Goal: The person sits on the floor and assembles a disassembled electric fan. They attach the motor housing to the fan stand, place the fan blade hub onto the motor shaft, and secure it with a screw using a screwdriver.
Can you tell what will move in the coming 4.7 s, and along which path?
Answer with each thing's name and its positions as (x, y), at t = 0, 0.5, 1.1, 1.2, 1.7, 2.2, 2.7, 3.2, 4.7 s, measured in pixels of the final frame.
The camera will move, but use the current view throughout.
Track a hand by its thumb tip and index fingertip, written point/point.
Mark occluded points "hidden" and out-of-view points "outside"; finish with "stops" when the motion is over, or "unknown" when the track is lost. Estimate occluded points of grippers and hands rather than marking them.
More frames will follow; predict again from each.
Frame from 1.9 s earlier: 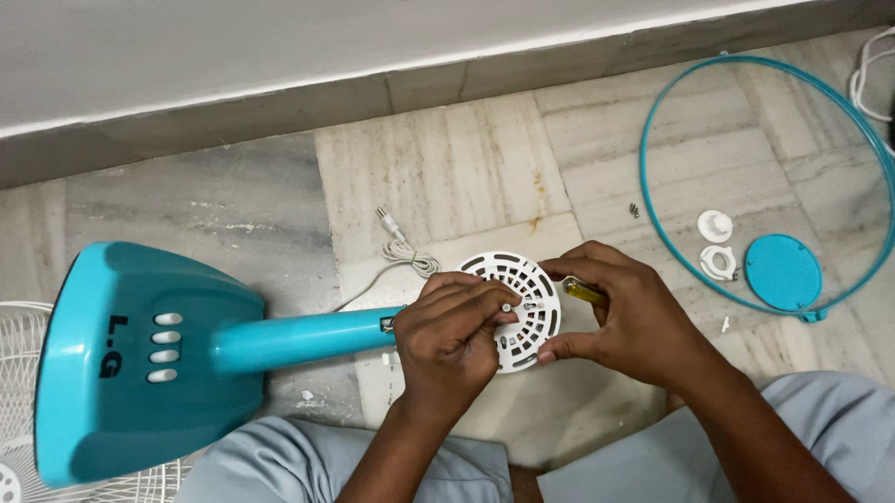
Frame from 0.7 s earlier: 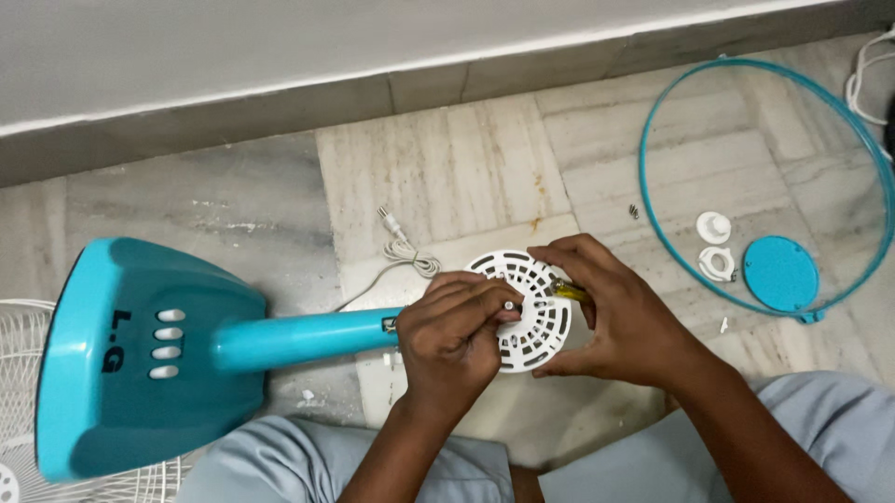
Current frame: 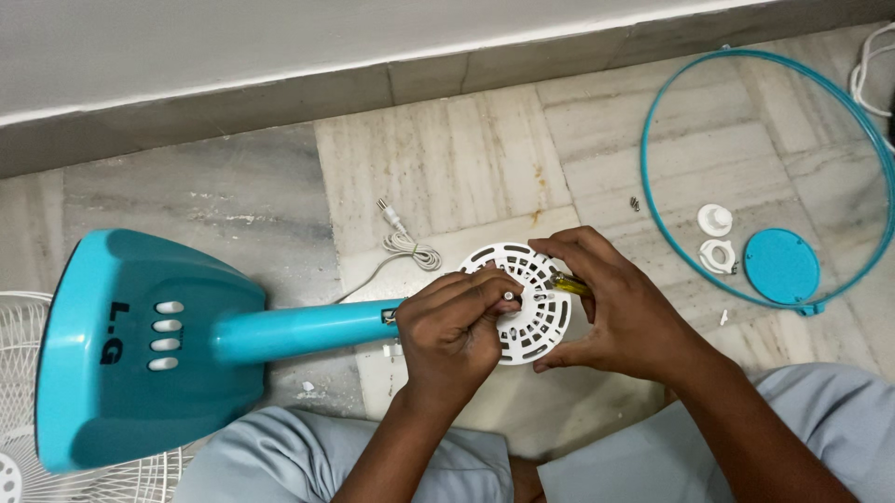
yellow-handled screwdriver: (569, 285) (567, 287) (628, 277) (617, 285) (598, 297) (582, 304) (576, 306) (574, 310) (561, 307)
small metal screw: hidden hidden (562, 278) (551, 279) (535, 293) (529, 290) hidden hidden hidden
right hand: (535, 377)/(527, 243) (540, 388)/(532, 242) (587, 276)/(568, 269) (587, 286)/(555, 277) (550, 297)/(552, 265) (552, 312)/(542, 270) (547, 308)/(544, 279) (561, 317)/(537, 296) (541, 320)/(545, 301)

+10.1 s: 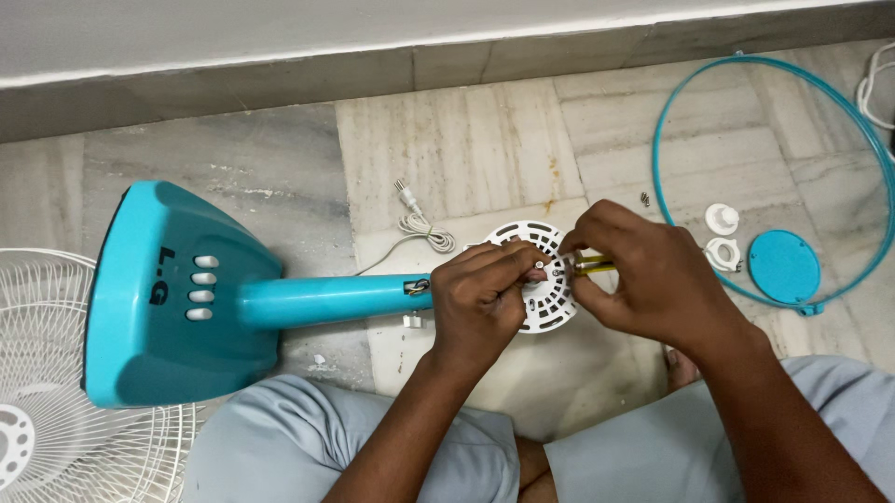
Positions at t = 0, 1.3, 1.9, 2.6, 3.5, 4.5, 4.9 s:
yellow-handled screwdriver: (593, 264) (611, 239) (601, 242) (594, 256) (584, 264) (594, 279) (597, 276)
small metal screw: (558, 272) (558, 272) (556, 272) (558, 272) (558, 277) (562, 292) hidden
left hand: (513, 272)/(536, 255) (509, 270)/(534, 253) (511, 270)/(536, 253) (512, 272)/(537, 252) (544, 272)/(547, 259) (533, 280)/(547, 260) (526, 283)/(547, 264)
right hand: (578, 280)/(573, 256) (621, 234)/(631, 203) (607, 242)/(614, 209) (574, 280)/(607, 223) (569, 285)/(594, 257) (581, 285)/(578, 249) (582, 289)/(596, 260)

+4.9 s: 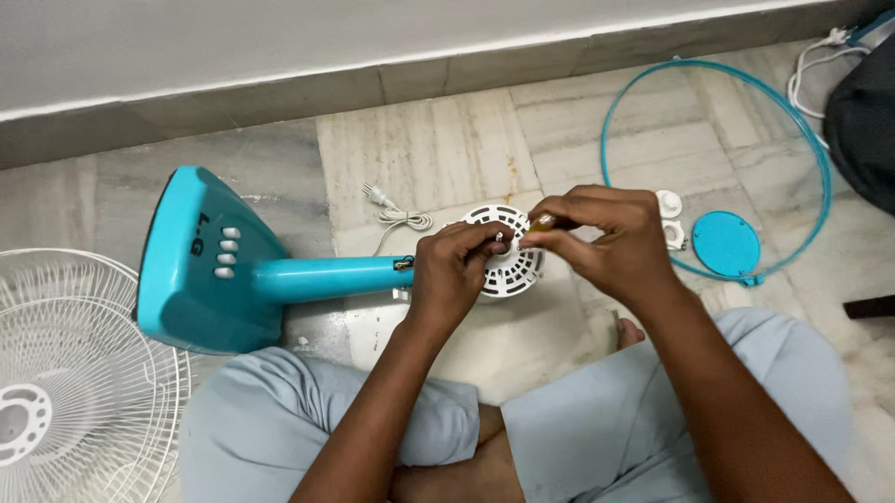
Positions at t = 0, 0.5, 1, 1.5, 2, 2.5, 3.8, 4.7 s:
yellow-handled screwdriver: (538, 226) (539, 229) (550, 217) (547, 221) (550, 224) (611, 187) (603, 168) (570, 243)
white slotted motor housing: (496, 251) (500, 255) (503, 256) (503, 255) (498, 255) (504, 250) (500, 246) (515, 243)
left hand: (491, 246)/(506, 228) (485, 246)/(507, 226) (487, 243)/(506, 223) (494, 241)/(507, 223) (494, 242)/(507, 220) (494, 253)/(500, 216) (504, 306)/(476, 196) (451, 304)/(446, 203)
right hand: (528, 238)/(537, 214) (548, 227)/(533, 196) (535, 230)/(537, 189) (532, 227)/(550, 205) (521, 230)/(567, 229) (619, 158)/(621, 149) (595, 173)/(595, 175) (531, 307)/(542, 231)

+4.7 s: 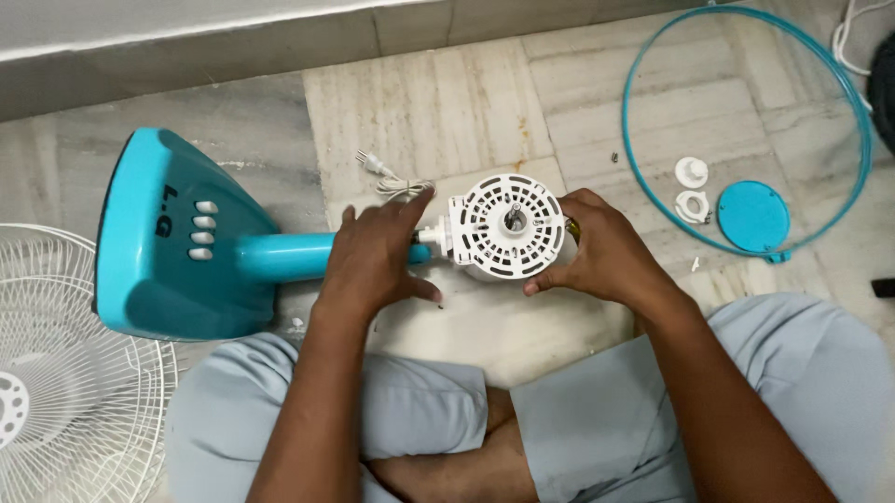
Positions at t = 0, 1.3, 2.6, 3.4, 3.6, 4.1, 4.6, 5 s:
yellow-handled screwdriver: (572, 226) (559, 224) (559, 228) (603, 213) (595, 236) (557, 250) (542, 258) (531, 264)
white slotted motor housing: (512, 226) (499, 217) (501, 223) stops
small metal screw: hidden hidden hidden (561, 200) (531, 220) (504, 250) (496, 247) (492, 250)
left hand: (441, 294)/(436, 183) (475, 214)/(505, 200) (493, 216)/(509, 211) (485, 215)/(505, 211) (485, 214)/(505, 213) (491, 213)/(505, 206) stops
right hand: (528, 297)/(541, 214) (503, 274)/(520, 203) (507, 283)/(525, 210) (587, 204)/(560, 187) (551, 229)/(533, 210) (515, 250)/(510, 241) (517, 252)/(502, 244) (501, 256)/(498, 245)

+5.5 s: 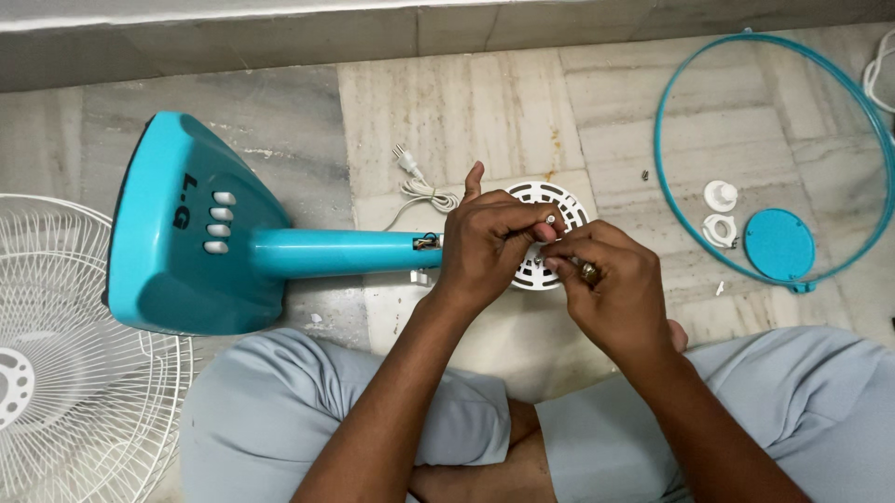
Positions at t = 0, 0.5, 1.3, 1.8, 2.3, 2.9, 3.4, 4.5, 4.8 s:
yellow-handled screwdriver: (589, 271) (581, 274) (583, 272) (581, 273) (575, 274) (575, 277) (619, 238) (597, 233) (591, 235)
left hand: (535, 226)/(554, 218) (534, 227)/(554, 219) (535, 229)/(554, 222) (539, 229)/(556, 221) (539, 228)/(557, 223) (536, 230)/(553, 223) (538, 232)/(553, 224) (533, 284)/(555, 218) (534, 284)/(553, 217)
right hand: (553, 260)/(552, 249) (547, 263)/(545, 251) (534, 275)/(551, 264) (540, 266)/(552, 250) (539, 263)/(547, 249) (541, 265)/(545, 252) (626, 244)/(623, 176) (584, 241)/(613, 206) (578, 240)/(603, 201)

